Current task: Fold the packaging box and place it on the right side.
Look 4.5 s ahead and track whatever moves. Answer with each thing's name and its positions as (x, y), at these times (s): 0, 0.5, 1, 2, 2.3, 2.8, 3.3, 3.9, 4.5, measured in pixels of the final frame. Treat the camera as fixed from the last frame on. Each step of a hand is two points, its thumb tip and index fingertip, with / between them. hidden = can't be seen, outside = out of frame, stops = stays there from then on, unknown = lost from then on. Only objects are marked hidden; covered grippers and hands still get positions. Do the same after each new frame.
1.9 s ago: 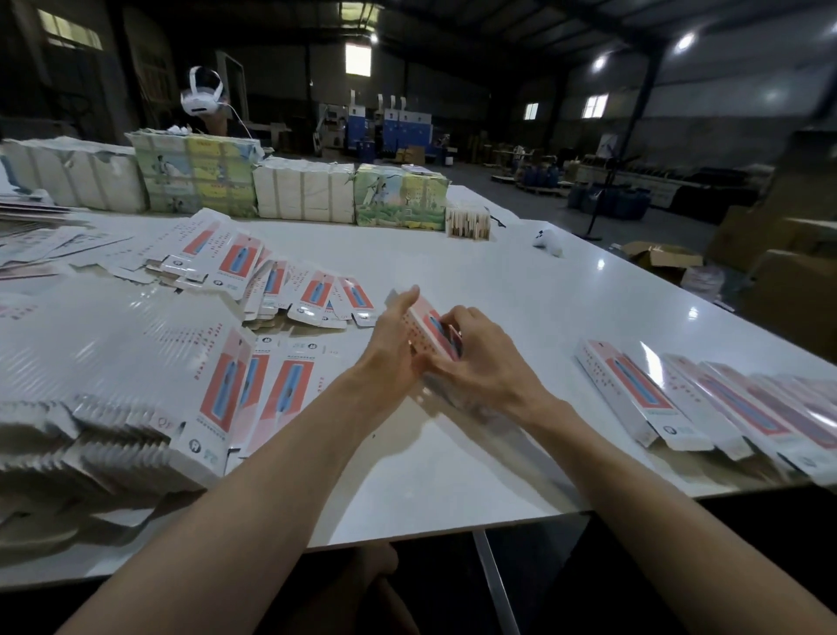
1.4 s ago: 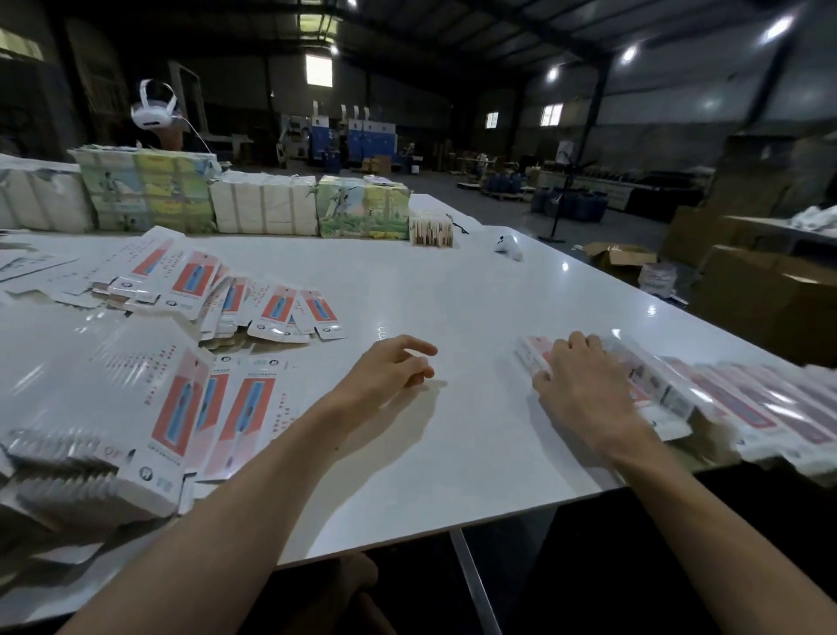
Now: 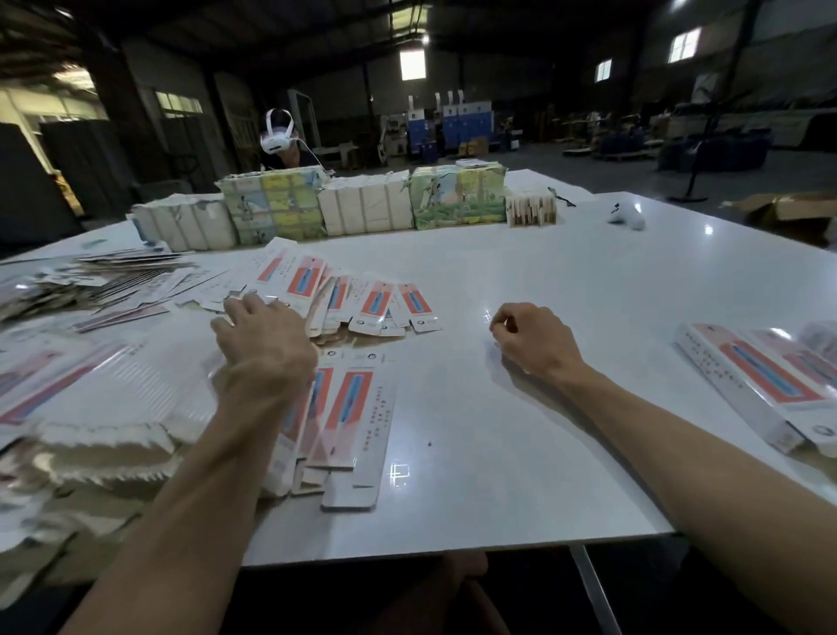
white and red packaging box: (277, 426) (295, 369) (480, 365) (464, 366) (463, 358) (474, 356) (469, 364) (468, 369) (473, 375)
left hand: (309, 363)/(266, 311) (325, 314)/(298, 306) (491, 325)/(495, 332) (466, 290)/(499, 321) (450, 292)/(495, 317) (521, 327)/(463, 268) (505, 337)/(463, 286) (513, 352)/(481, 295) (520, 362)/(486, 282)
right hand: (505, 324)/(496, 332) (502, 327)/(492, 335) (530, 290)/(517, 289) (484, 293)/(481, 281) (475, 295)/(487, 283) (490, 285)/(502, 272) (483, 301)/(481, 295) (512, 291)/(493, 293) (511, 297)/(500, 297)

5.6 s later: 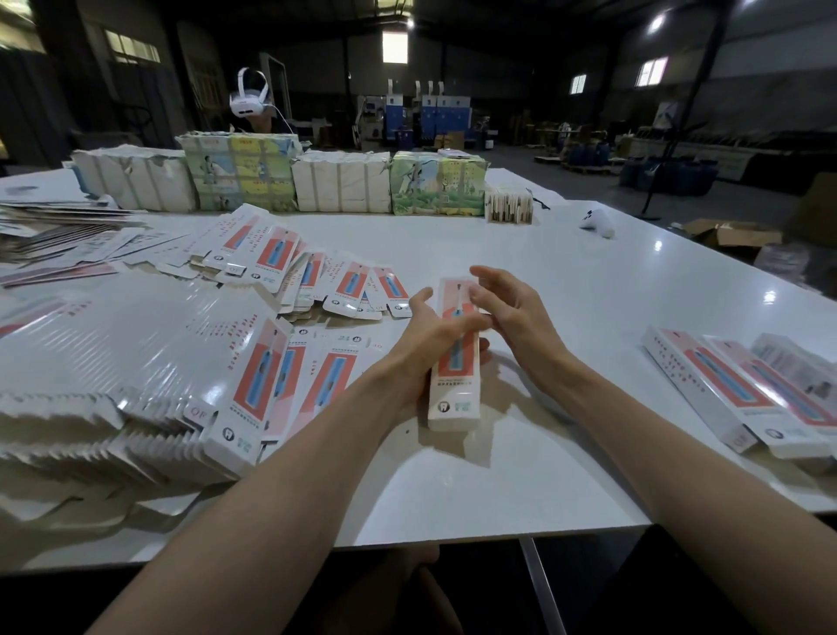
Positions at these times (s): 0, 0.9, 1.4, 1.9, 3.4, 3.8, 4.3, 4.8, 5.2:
white and red packaging box: (456, 351) (574, 320) (709, 385) (715, 381) stops
white and red packaging box: (256, 380) (256, 380) (256, 380) (256, 380) (350, 278) (461, 336) (446, 354) (438, 347) (438, 336)
left hand: (490, 319)/(452, 291) (486, 326)/(503, 333) (488, 338)/(507, 339) (467, 318)/(481, 333) (359, 221)/(355, 227) (447, 303)/(455, 310) (421, 273)/(444, 310) (442, 273)/(465, 321) (422, 283)/(448, 309)
right hand: (473, 287)/(470, 274) (548, 324)/(568, 308) (665, 362)/(679, 338) (475, 301)/(475, 305) (473, 317)/(459, 321) (501, 284)/(486, 284) (455, 286)/(449, 279) (457, 272)/(449, 271) (451, 273)/(461, 266)

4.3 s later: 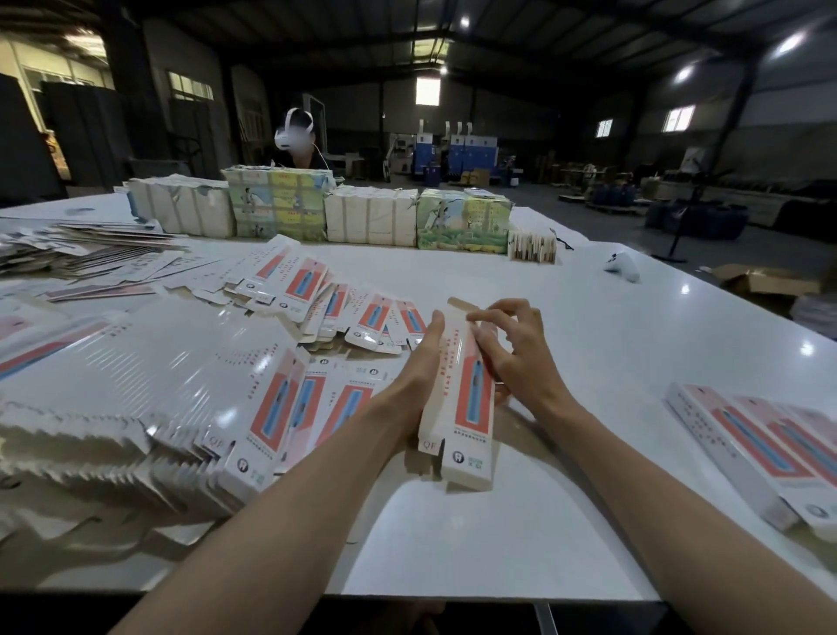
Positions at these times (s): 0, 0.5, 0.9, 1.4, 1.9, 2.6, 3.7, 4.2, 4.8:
white and red packaging box: (464, 395) (457, 388) (457, 376) (470, 380) (464, 388) (466, 398) (468, 400) (459, 394) (465, 382)
left hand: (444, 313)/(464, 350) (464, 314)/(485, 363) (444, 321)/(468, 348) (513, 355)/(453, 293) (502, 370)/(464, 312) (507, 380)/(475, 319) (507, 385)/(479, 317) (498, 374)/(461, 306) (469, 339)/(459, 343)
right hand: (476, 326)/(470, 319) (479, 313)/(471, 312) (474, 314)/(483, 307) (481, 312)/(495, 295) (492, 311)/(485, 315) (501, 309)/(486, 318) (514, 330)/(486, 319) (487, 328)/(480, 319) (484, 330)/(470, 325)

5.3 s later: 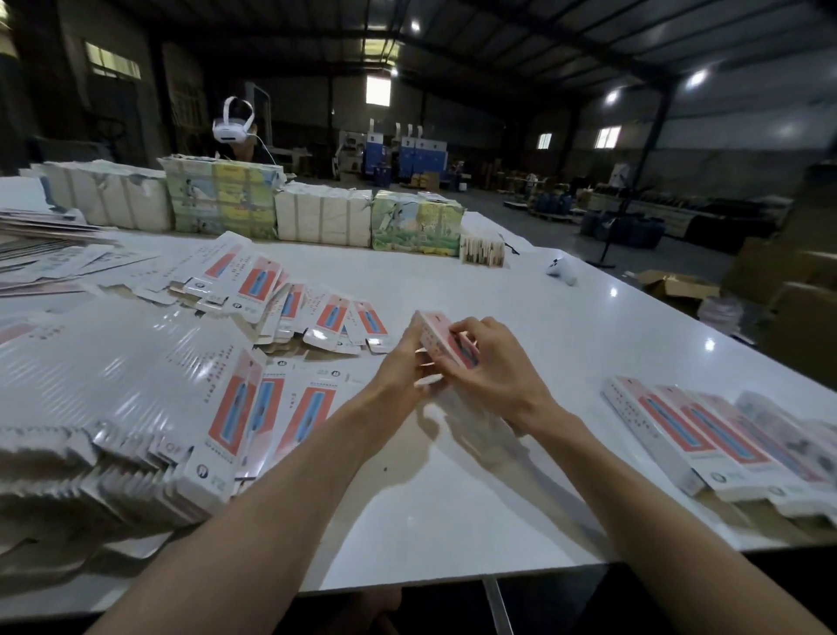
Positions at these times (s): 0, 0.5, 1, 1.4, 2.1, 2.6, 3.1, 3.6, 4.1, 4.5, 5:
white and red packaging box: (451, 351) (625, 417) (662, 431) stops
white and red packaging box: (310, 415) (310, 415) (310, 415) (310, 415) (322, 435) (387, 385) (454, 302) (411, 360) (417, 393) (417, 392) (408, 377)
left hand: (423, 314)/(448, 335) (452, 370)/(467, 365) (441, 369)/(463, 370) (440, 349)/(453, 354) (374, 436)/(322, 391) (422, 389)/(406, 380) (438, 363)/(438, 321) (400, 314)/(411, 323) (402, 320)/(438, 357) (420, 313)/(445, 364) (402, 317)/(429, 347)
right hand: (437, 355)/(450, 332) (600, 409)/(614, 391) (498, 338)/(508, 337) (453, 364)/(449, 367) (449, 363)/(439, 367) (426, 331)/(421, 328) (492, 325)/(496, 331) (471, 310)/(457, 327) (435, 328)/(427, 321) (443, 320)/(431, 321) (430, 323)/(437, 305)

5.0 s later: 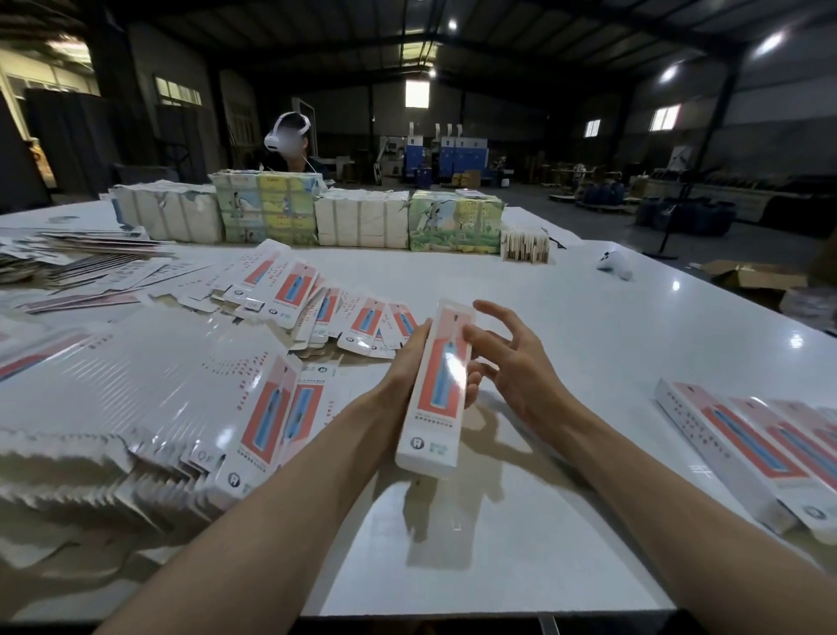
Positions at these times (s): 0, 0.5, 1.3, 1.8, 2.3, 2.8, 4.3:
white and red packaging box: (441, 384) (451, 388) (458, 406) (459, 404) (457, 406) (448, 405) (707, 430)
left hand: (435, 320)/(463, 350) (438, 305)/(459, 311) (506, 387)/(483, 332) (500, 387)/(473, 322) (501, 385)/(477, 308) (490, 378)/(461, 322) (495, 380)/(513, 384)
right hand: (463, 325)/(472, 306) (475, 320)/(478, 308) (499, 331)/(489, 324) (495, 330)/(484, 325) (499, 334)/(481, 325) (480, 335)/(475, 331) (674, 416)/(687, 395)

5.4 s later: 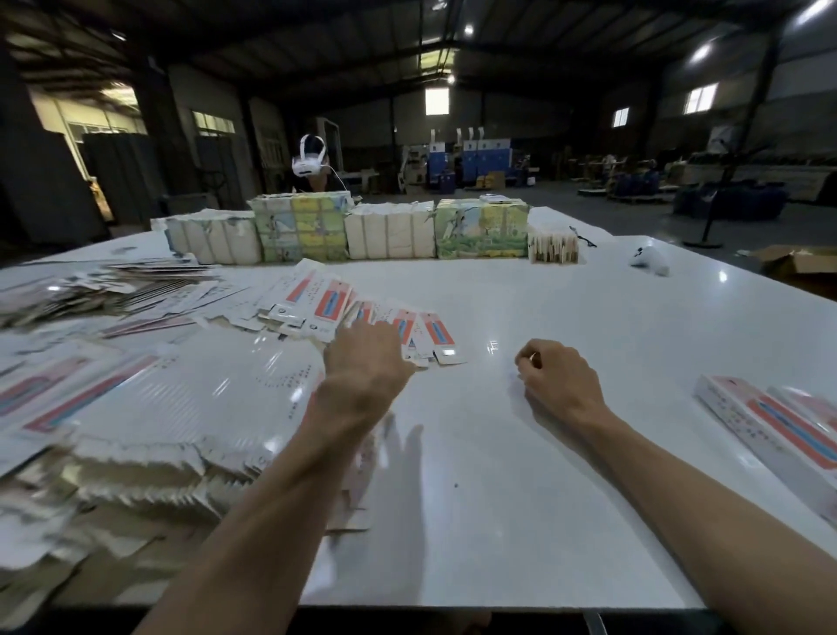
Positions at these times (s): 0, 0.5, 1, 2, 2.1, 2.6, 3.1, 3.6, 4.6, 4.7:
white and red packaging box: (298, 426) (286, 428) (351, 355) (499, 404) (499, 405) (494, 394) (500, 390) (496, 393) (501, 408) (503, 409)
left hand: (415, 361)/(382, 341) (306, 377)/(283, 346) (373, 301)/(370, 300) (472, 335)/(497, 363) (476, 335)/(500, 366) (489, 326)/(520, 359) (468, 321)/(473, 317) (532, 373)/(489, 312) (540, 388)/(509, 327) (542, 391)/(509, 327)
right hand: (531, 362)/(521, 368) (529, 363)/(516, 367) (525, 364)/(513, 368) (507, 333)/(503, 331) (509, 331)/(505, 333) (508, 319)/(508, 317) (507, 320)/(518, 311) (508, 322)/(507, 311) (530, 326)/(521, 328) (530, 327)/(521, 327)

